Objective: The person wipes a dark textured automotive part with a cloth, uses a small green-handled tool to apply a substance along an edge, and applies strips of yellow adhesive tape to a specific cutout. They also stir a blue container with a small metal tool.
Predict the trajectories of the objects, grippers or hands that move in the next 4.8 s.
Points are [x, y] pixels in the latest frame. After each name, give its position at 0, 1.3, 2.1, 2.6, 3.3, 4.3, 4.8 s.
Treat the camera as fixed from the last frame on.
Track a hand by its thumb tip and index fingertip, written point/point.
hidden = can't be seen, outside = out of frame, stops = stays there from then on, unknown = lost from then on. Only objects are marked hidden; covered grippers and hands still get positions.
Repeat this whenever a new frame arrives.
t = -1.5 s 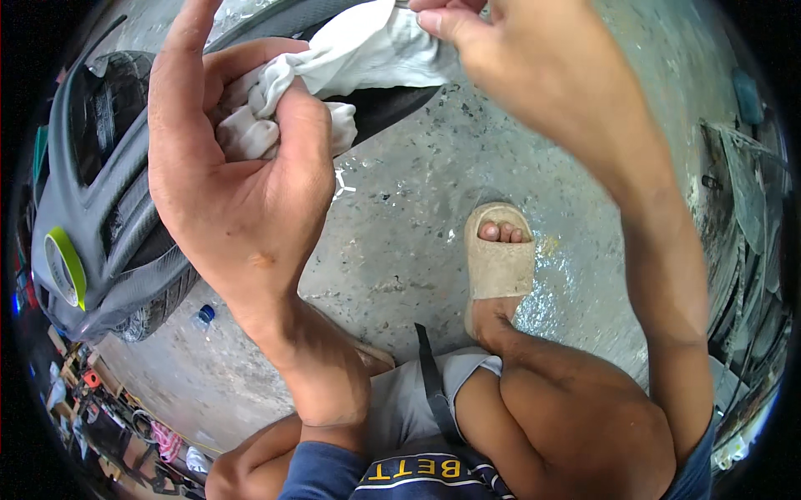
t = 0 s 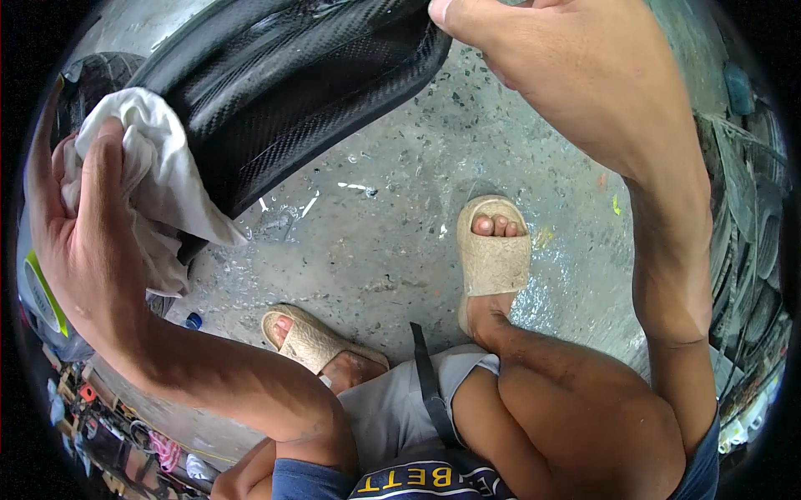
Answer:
white cloth: [153, 181] [93, 206] [71, 224] stops
green-handled metal tool: hidden [538, 11] [541, 62] [549, 53] hidden [475, 16] outside
strip of yellow-green tape: hidden hidden [149, 97] [425, 85] [451, 71] outside outside
right hand: [463, 77]/[443, 54] [530, 16]/outside [471, 119]/[448, 23] [484, 78]/[468, 53] [498, 68]/[514, 43] [455, 10]/outside outside

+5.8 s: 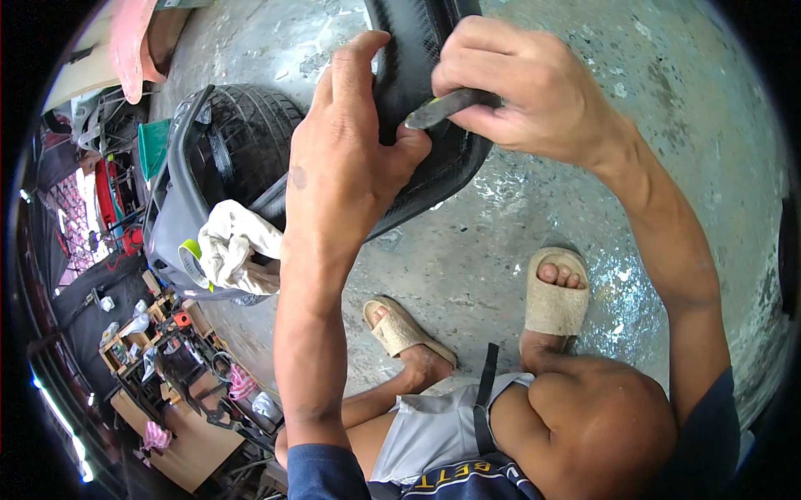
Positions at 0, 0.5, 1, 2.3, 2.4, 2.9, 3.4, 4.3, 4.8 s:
green-handled metal tool: [461, 101] [569, 74] [486, 133] hidden hidden [470, 111] [561, 126] [542, 93] [524, 94]
strip of yellow-green tape: [427, 104] [450, 94] [436, 94] [438, 103] [434, 104] [441, 96] [444, 97] [445, 119] [431, 108]
left hand: [408, 122]/[380, 35] [415, 123]/[395, 57] [407, 120]/[382, 55] [405, 110]/[380, 51] [407, 105]/[377, 49] [408, 113]/[377, 46] [403, 108]/[374, 48] [419, 145]/[379, 70] [408, 126]/[404, 120]
right hand: [468, 97]/[450, 86] [510, 74]/[501, 38] [545, 128]/[481, 105] [489, 119]/[491, 121] [480, 120]/[482, 121] [511, 129]/[514, 128] [523, 158]/[528, 154] [475, 115]/[478, 108] [464, 117]/[466, 106]

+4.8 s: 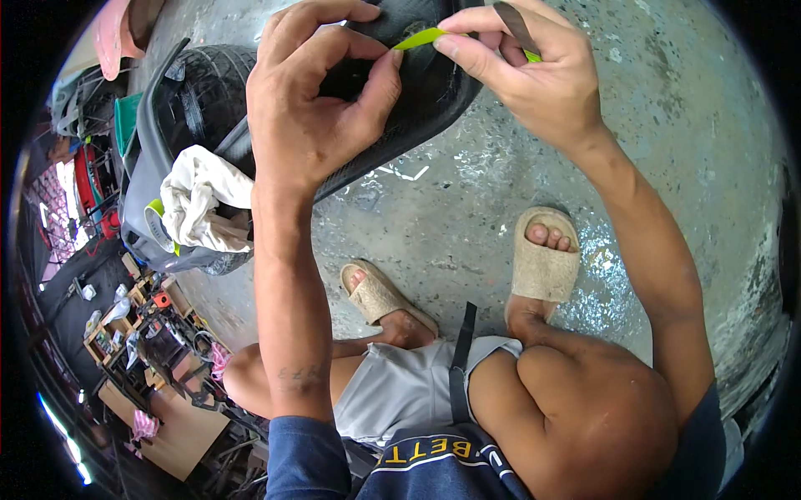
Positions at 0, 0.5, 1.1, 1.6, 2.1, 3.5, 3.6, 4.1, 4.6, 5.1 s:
green-handled metal tool: [519, 30] [516, 24] [523, 21] [494, 62] [439, 44] hidden hidden hidden hidden [487, 60]
strip of yellow-green tape: [418, 39] [415, 25] [413, 25] [411, 25] [413, 20] [442, 28] [439, 27] [439, 27] [446, 27] [451, 15]
left hand: [391, 55]/[387, 47] [390, 46]/[365, 51] [385, 44]/[340, 45] [388, 43]/[355, 41] [379, 45]/[348, 44] [416, 48]/[409, 29] [416, 50]/[407, 29] [427, 66]/[417, 24] [417, 51]/[417, 34] [419, 44]/[415, 23]
right hand: [454, 51]/[456, 40] [451, 39]/[450, 27] [460, 30]/[458, 14] [529, 377]/[531, 344] [516, 338]/[504, 299] [524, 43]/[483, 16] [523, 45]/[478, 15] [525, 49]/[482, 16] [521, 46]/[483, 19] [555, 69]/[527, 43]

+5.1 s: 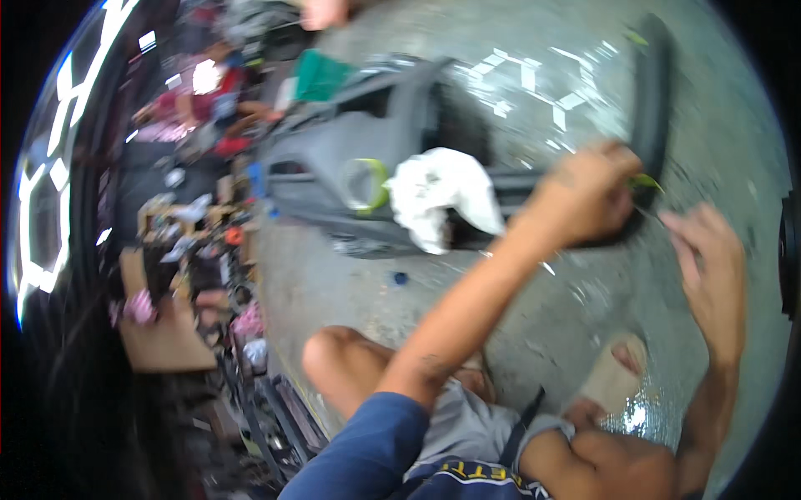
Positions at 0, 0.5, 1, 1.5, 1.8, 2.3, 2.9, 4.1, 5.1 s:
green-handled metal tool: [655, 219] [691, 193] [662, 195] [696, 183] [702, 189] [696, 185] [722, 217] [654, 215] [669, 223]
strip of yellow-green tape: [646, 181] [630, 180] [624, 175] [641, 180] [640, 181] [637, 179] [647, 184] [617, 256] [619, 245]
left hand: [623, 190]/[627, 177] [611, 191]/[618, 166] [600, 186]/[603, 168] [621, 187]/[621, 178] [615, 187]/[617, 179] [614, 189]/[614, 179] [629, 195]/[630, 180] [599, 266]/[597, 258] [600, 252]/[592, 248]
right hand: [684, 237]/[676, 217] [692, 208]/[690, 177] [654, 196]/[655, 163] [710, 200]/[716, 172] [714, 203]/[718, 177] [712, 205]/[712, 182] [730, 232]/[729, 213] [621, 268]/[629, 249] [632, 261]/[638, 249]

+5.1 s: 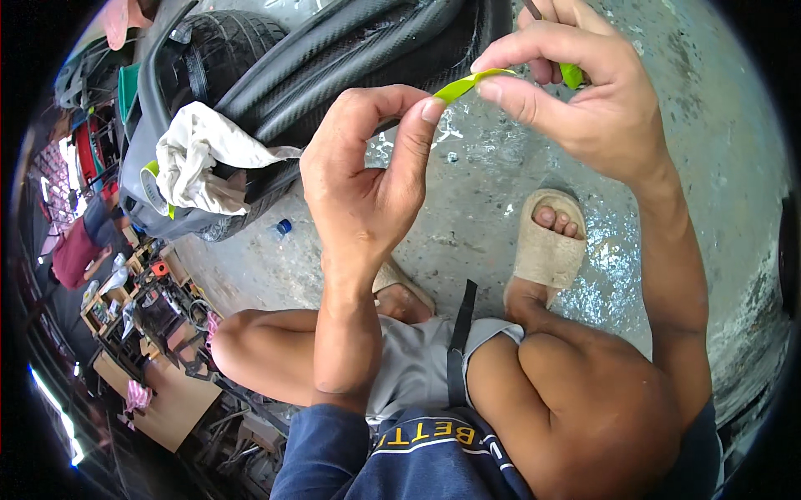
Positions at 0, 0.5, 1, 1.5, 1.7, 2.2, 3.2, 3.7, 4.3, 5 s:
white cloth: [204, 154] [204, 154] [204, 154] [204, 154] [204, 154] [204, 154] [144, 192] [140, 203] [135, 222] [135, 222]
green-handled metal tool: [546, 27] [552, 17] [537, 19] [581, 28] [614, 33] [562, 34] hidden hidden [122, 172] [117, 303]
strip of yellow-green tape: [462, 85] [425, 12] [405, 4] [401, 8] [432, 1] [426, 6] hidden [282, 378] [246, 200] [285, 295]
left hand: [432, 106]/[417, 106] [430, 86]/[415, 40] [462, 84]/[441, 15] [445, 63]/outside [442, 74]/[415, 12] [296, 109]/[269, 53] [99, 190]/[100, 193] unknown
right hand: [498, 103]/[499, 81] [462, 60]/[461, 39] [449, 55]/[445, 38] [496, 37]/[493, 18] [527, 32]/[525, 11] [483, 8]/outside unknown

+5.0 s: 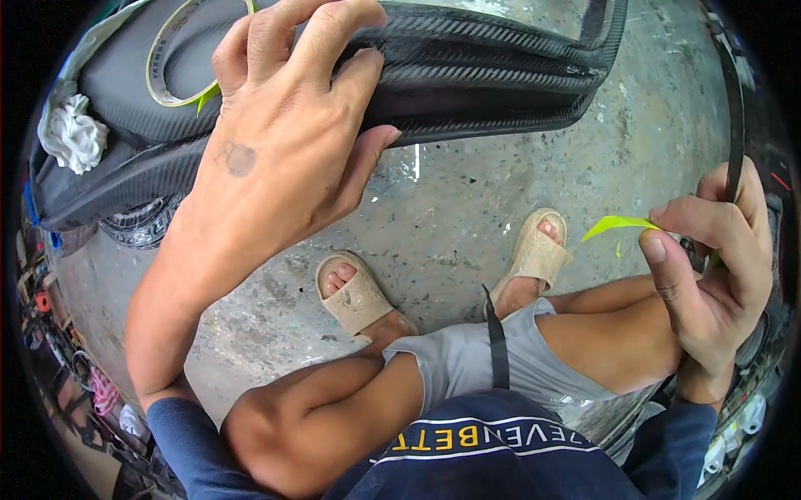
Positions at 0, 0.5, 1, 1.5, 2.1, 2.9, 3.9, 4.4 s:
green-handled metal tool: [735, 156] [720, 155] [570, 139] [644, 87] [515, 24] [444, 32] [422, 35] [441, 66]
strip of yellow-green tape: [617, 222] [615, 216] [494, 242] [436, 100] [409, 47] [402, 52] [390, 49] [405, 42]
left hand: [370, 123]/[384, 67] [327, 182]/[287, 127] [441, 252]/[437, 244] [410, 127]/[398, 134] [410, 85]/[398, 88] [410, 88]/[387, 78] [403, 68]/[399, 72] [403, 68]/[395, 71]
right hand: [649, 256]/[671, 225] [635, 242]/[650, 215] [538, 254]/[544, 227] [585, 165]/[573, 115] [479, 75]/[445, 50] [457, 98]/[430, 43] [441, 113]/[403, 50] [495, 115]/[447, 67]

